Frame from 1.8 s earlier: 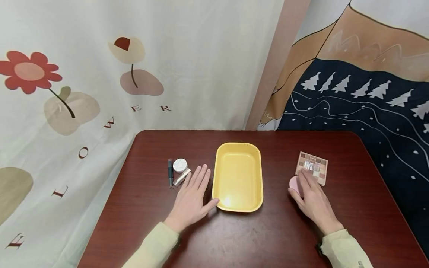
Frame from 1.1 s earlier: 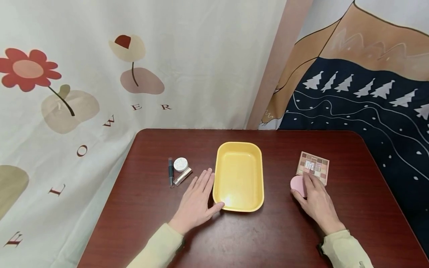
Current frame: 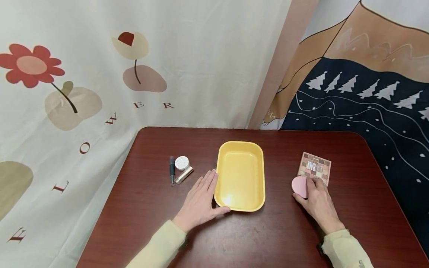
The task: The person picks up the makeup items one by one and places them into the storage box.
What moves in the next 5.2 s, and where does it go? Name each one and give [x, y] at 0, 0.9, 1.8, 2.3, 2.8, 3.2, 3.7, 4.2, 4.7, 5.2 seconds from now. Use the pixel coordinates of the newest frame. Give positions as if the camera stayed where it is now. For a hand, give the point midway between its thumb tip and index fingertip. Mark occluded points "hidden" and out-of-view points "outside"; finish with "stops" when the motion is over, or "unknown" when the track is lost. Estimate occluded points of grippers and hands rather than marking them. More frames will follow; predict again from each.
round pink compact: [301, 186] [300, 186] [293, 184] [287, 184] [283, 181] [278, 178] [273, 174] [267, 171] [258, 168] [249, 166]
right hand: [296, 187] [297, 187] [289, 186] [284, 186] [279, 184] [274, 181] [267, 176] [261, 173] [251, 171] [243, 168]

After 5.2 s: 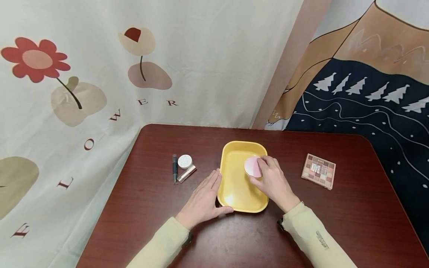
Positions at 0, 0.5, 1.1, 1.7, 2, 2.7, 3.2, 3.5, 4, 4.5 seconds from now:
round pink compact: [254, 167] [249, 165] [245, 162] [242, 160] [241, 160] [237, 158] stops
right hand: [248, 168] [243, 167] [239, 164] [235, 162] [234, 161] [231, 159] stops

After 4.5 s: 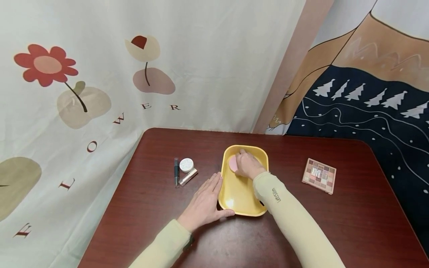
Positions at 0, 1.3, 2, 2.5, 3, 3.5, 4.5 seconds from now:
right hand: [231, 166] [234, 163] [245, 161] [254, 162] [266, 164] [276, 167] [298, 171]

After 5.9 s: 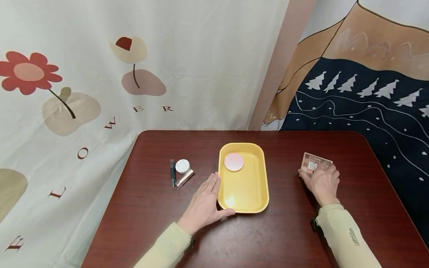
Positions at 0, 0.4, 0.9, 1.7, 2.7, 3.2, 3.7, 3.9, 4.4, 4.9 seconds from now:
square eyeshadow palette: [316, 170] [317, 170] [317, 170] [316, 169] [313, 167] [306, 164] [299, 162] [296, 161] [286, 161] [277, 163]
right hand: [307, 168] [309, 168] [309, 169] [310, 171] [307, 174] [303, 169] [297, 167] [293, 165] [285, 166] [276, 168]

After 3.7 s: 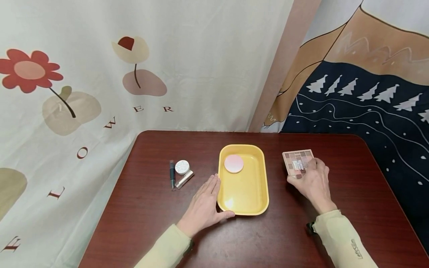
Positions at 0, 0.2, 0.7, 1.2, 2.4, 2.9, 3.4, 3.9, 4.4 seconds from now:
square eyeshadow palette: [300, 165] [296, 163] [287, 163] [278, 165] [258, 178] [251, 182] [246, 183] [241, 187] [239, 189]
right hand: [297, 169] [293, 167] [285, 168] [276, 170] [257, 180] [250, 182] [244, 184] [238, 188] [236, 190]

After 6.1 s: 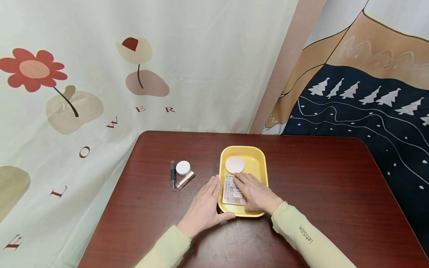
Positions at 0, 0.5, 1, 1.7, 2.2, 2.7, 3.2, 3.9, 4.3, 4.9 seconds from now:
right hand: [233, 192] [233, 191] [233, 190] [239, 189] [248, 192] [253, 194] [252, 194] stops

